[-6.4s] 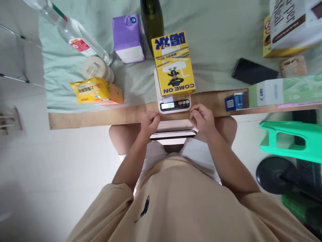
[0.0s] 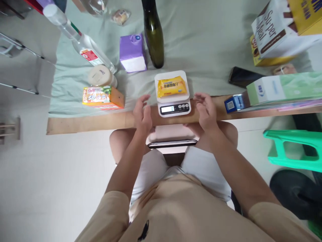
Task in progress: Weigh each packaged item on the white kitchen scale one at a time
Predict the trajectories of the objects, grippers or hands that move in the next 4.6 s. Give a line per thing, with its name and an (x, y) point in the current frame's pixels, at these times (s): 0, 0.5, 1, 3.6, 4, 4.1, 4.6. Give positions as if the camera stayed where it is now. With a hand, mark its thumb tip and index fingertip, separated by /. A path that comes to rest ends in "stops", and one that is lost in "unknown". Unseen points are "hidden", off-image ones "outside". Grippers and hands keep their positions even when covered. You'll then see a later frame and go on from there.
yellow soap packet: (172, 87) (172, 87) (172, 87) hidden (295, 87) stops
left hand: (148, 104)/(151, 99) (154, 106)/(155, 115) (155, 105)/(156, 115) unknown
right hand: (196, 102)/(194, 94) (199, 102)/(196, 107) (202, 101)/(196, 107) unknown

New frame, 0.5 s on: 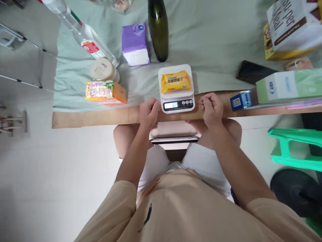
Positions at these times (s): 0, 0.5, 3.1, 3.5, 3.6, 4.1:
yellow soap packet: (176, 81) (176, 81) hidden (311, 84) stops

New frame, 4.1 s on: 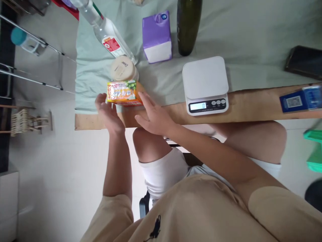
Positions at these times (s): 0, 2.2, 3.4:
orange soap box: (124, 93) (214, 64) (214, 64)
left hand: (101, 100)/(103, 96) (176, 112)/(166, 125) (176, 111)/(171, 122)
right hand: (135, 117)/(138, 93) (243, 105)/(239, 112) (241, 103)/(238, 110)

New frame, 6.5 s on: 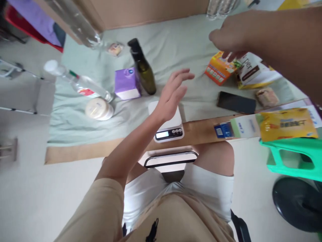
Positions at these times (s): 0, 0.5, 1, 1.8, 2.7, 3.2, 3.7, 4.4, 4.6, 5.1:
Dove jar with beige lid: (99, 109) (99, 109) (98, 111) (164, 113) (166, 112) (166, 112) (166, 112) (166, 112) (166, 112) (165, 115)
left hand: (185, 85)/(197, 78) (65, 117)/(72, 116) (75, 113)/(91, 108) (146, 129)/(158, 109) (145, 127)/(138, 139) (148, 136)/(141, 144) (148, 136)/(140, 144) (148, 138)/(142, 145) (148, 137)/(141, 145) (149, 128)/(145, 130)

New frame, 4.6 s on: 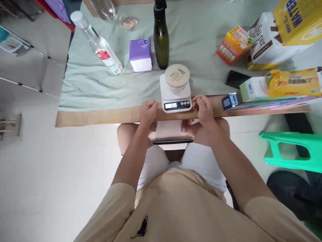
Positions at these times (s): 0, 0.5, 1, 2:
Dove jar with beige lid: (177, 78) (177, 77) (176, 77) (219, 49)
left hand: (156, 104)/(149, 111) (160, 88)/(155, 92) (183, 88)/(169, 62) (223, 61)/(216, 41)
right hand: (194, 96)/(192, 101) (178, 79)/(182, 70) (175, 70)/(180, 68) (221, 32)/(223, 42)

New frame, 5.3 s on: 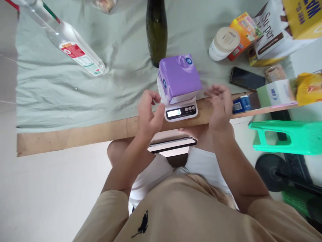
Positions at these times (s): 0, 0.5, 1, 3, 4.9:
purple tissue pack: (179, 79) (179, 79) (179, 79) (195, 28) (209, 31)
dark green pump bottle: (156, 29) (156, 29) (156, 29) (156, 29) (156, 5)
left hand: (164, 101)/(161, 102) (169, 123)/(160, 126) unknown
right hand: (211, 97)/(208, 91) (209, 112)/(203, 115) (209, 110)/(202, 115) (194, 39)/(201, 36) (168, 17)/(154, 1)

